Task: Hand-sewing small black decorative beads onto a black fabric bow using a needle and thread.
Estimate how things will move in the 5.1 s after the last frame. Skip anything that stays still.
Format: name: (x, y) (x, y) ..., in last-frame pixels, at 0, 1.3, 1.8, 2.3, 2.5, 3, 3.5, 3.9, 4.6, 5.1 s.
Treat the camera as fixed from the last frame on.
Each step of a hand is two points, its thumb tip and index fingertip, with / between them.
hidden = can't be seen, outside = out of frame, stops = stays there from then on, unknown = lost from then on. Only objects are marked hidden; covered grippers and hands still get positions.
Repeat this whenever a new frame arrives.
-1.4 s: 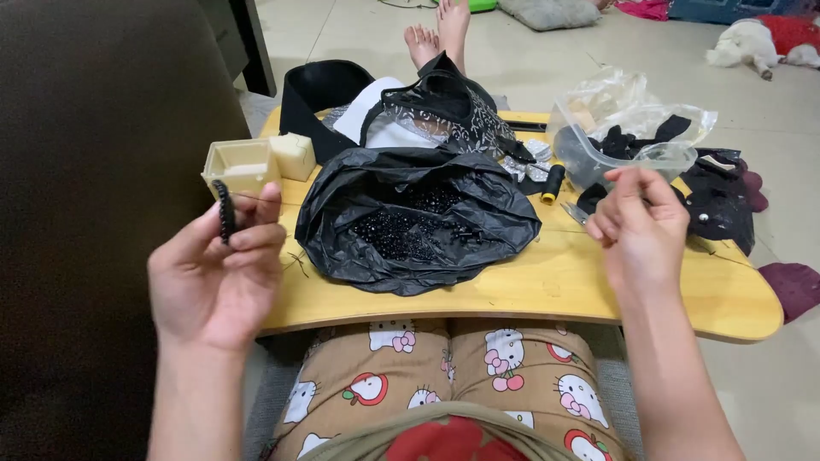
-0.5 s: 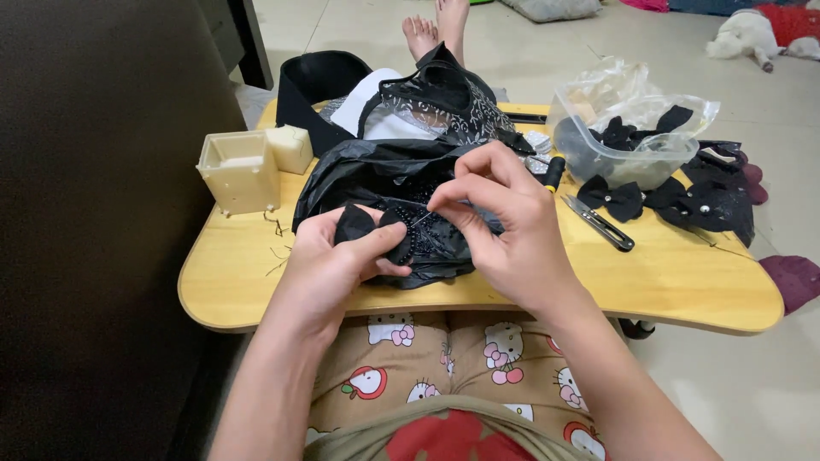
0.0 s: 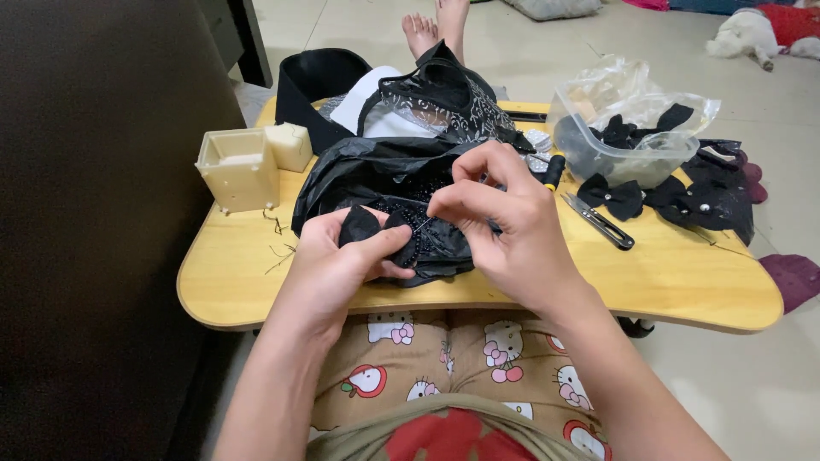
black fabric bow with beaded edge: (381, 234) (393, 241) (392, 241) (389, 241) (390, 241) (391, 242) (391, 239) (390, 240) (407, 237) (401, 231)
sewing needle with black thread: (422, 225) (437, 244) (435, 243) (431, 242) (432, 243) (433, 242) (432, 242) (429, 236) hidden hidden
left hand: (401, 236)/(391, 231) (417, 247)/(409, 243) (414, 245)/(406, 242) (411, 244)/(403, 241) (412, 246)/(404, 243) (412, 247)/(404, 244) (412, 244)/(404, 240) (412, 248)/(408, 242) (404, 210)/(396, 211) (407, 222)/(399, 193)
right hand: (448, 214)/(437, 211) (457, 233)/(445, 235) (452, 233)/(444, 234) (450, 236)/(440, 232) (455, 236)/(442, 234) (462, 236)/(443, 233) (444, 240)/(436, 239) (440, 236)/(433, 234) (422, 238)/(420, 251) (544, 185)/(546, 185)

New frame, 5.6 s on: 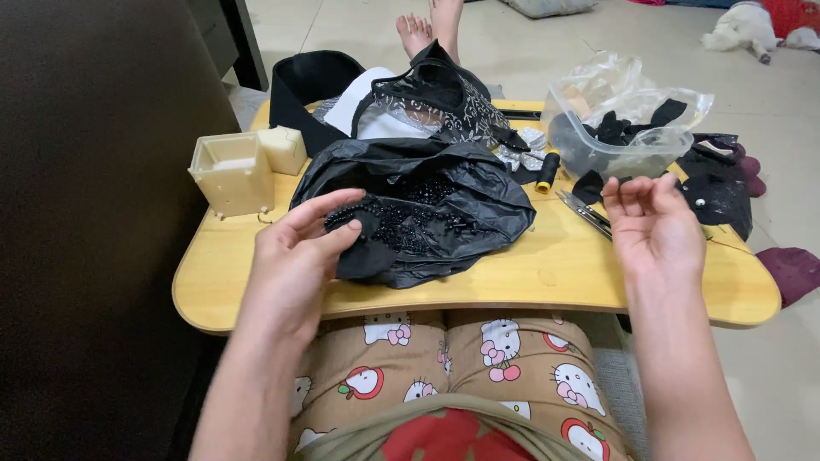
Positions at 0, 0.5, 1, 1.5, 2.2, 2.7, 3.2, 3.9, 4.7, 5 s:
black fabric bow with beaded edge: (357, 241) (310, 261) (384, 269) (385, 265) (394, 256) (426, 260) (438, 275) (408, 279) (418, 292) (412, 192)
left hand: (357, 228)/(361, 194) (312, 241)/(319, 213) (382, 248)/(384, 232) (380, 237)/(375, 228) (383, 224)/(373, 217) (414, 234)/(405, 219) (431, 246)/(425, 231) (407, 247)/(403, 235) (427, 261)/(419, 247) (412, 163)/(407, 153)
right hand: (675, 173)/(663, 176) (663, 161)/(661, 168) (417, 253)/(420, 272) (481, 194)/(436, 192) (434, 227)/(460, 281) (434, 215)/(454, 267) (447, 223)/(468, 277) (470, 228)/(502, 288) (465, 227)/(487, 290) (468, 155)/(495, 203)

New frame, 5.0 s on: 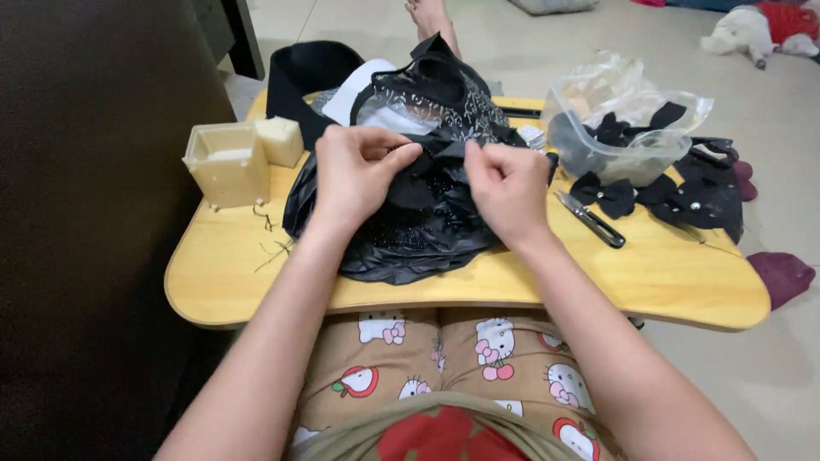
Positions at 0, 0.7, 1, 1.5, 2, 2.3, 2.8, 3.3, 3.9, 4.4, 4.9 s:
black fabric bow with beaded edge: (413, 182) (422, 190) (424, 189) (422, 191) (420, 188) (420, 188) (421, 188) (419, 186) (397, 153) (233, 251) (244, 237)
sewing needle with black thread: hidden hidden hidden hidden hidden hidden hidden hidden (500, 155) (554, 222) (460, 194)
left hand: (414, 152)/(409, 142) (424, 163)/(421, 156) (419, 162)/(417, 157) (419, 163)/(416, 159) (414, 159)/(411, 156) (415, 158)/(410, 155) (414, 158)/(412, 155) (416, 158)/(411, 156) (400, 122)/(393, 116) (237, 223)/(234, 224) (327, 174)/(335, 167)
right hand: (471, 146)/(496, 195) (449, 146)/(470, 185) (451, 150)/(467, 187) (472, 144)/(485, 186) (439, 159)/(456, 194) (446, 157)/(466, 194) (464, 153)/(477, 192) (470, 151)/(480, 189) (507, 161)/(512, 154) (570, 216)/(565, 218) (471, 187)/(456, 190)

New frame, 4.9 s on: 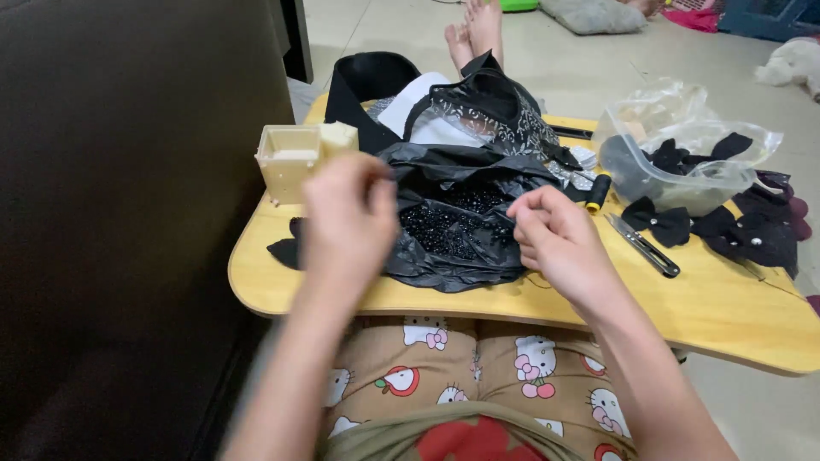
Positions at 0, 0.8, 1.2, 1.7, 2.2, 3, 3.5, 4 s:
sewing needle with black thread: (507, 215) (486, 242) (485, 250) (484, 251) (480, 248) (486, 255) stops
left hand: (381, 189)/(389, 182) (463, 252)/(462, 252) (462, 254)/(461, 254) (460, 255)/(461, 256) (461, 253)/(463, 245) (455, 252)/(471, 255) stops
right hand: (519, 209)/(503, 210) (507, 255)/(497, 245) (504, 261)/(493, 249) (505, 263)/(494, 252) (499, 260)/(483, 245) (508, 266)/(499, 258) (510, 266)/(500, 258) (505, 267)/(490, 245)

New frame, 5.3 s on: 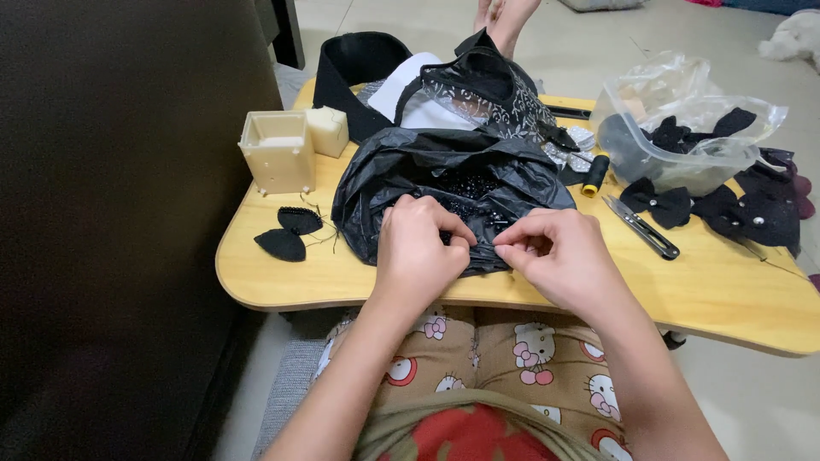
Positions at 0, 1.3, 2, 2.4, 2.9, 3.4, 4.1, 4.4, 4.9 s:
sewing needle with black thread: (486, 245) (483, 242) (483, 242) (483, 241) (483, 242) (483, 241) (483, 243) (478, 222) (473, 228)
right hand: (509, 258)/(499, 251) (505, 253)/(493, 245) (505, 253)/(492, 246) (506, 254)/(494, 248) (506, 254)/(494, 248) (508, 252)/(494, 244) (502, 253)/(483, 238) (496, 236)/(485, 226) (489, 237)/(478, 229)

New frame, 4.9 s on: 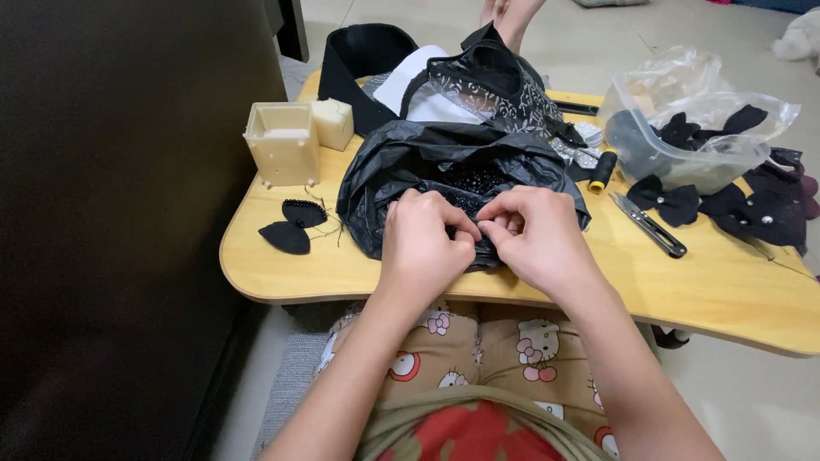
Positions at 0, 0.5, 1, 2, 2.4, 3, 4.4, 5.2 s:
black fabric bow with beaded edge: (295, 225) (295, 225) (295, 225) (295, 225) (295, 225) (295, 225) (295, 225) (354, 223)
sewing needle with black thread: (477, 223) (476, 220) (474, 222) (513, 183) (510, 175) (412, 137) (529, 207) (621, 201)
left hand: (456, 232)/(474, 238) (454, 232)/(475, 237) (454, 232)/(474, 236) (501, 186)/(509, 193) (506, 190)/(511, 191) (403, 144)/(410, 147) (512, 220)/(517, 234) (359, 164)/(370, 181)
right hand: (493, 232)/(482, 223) (493, 229)/(480, 222) (486, 228)/(470, 217) (527, 193)/(520, 174) (525, 195)/(516, 176) (541, 185)/(526, 168) (540, 176)/(533, 183) (632, 189)/(626, 196)

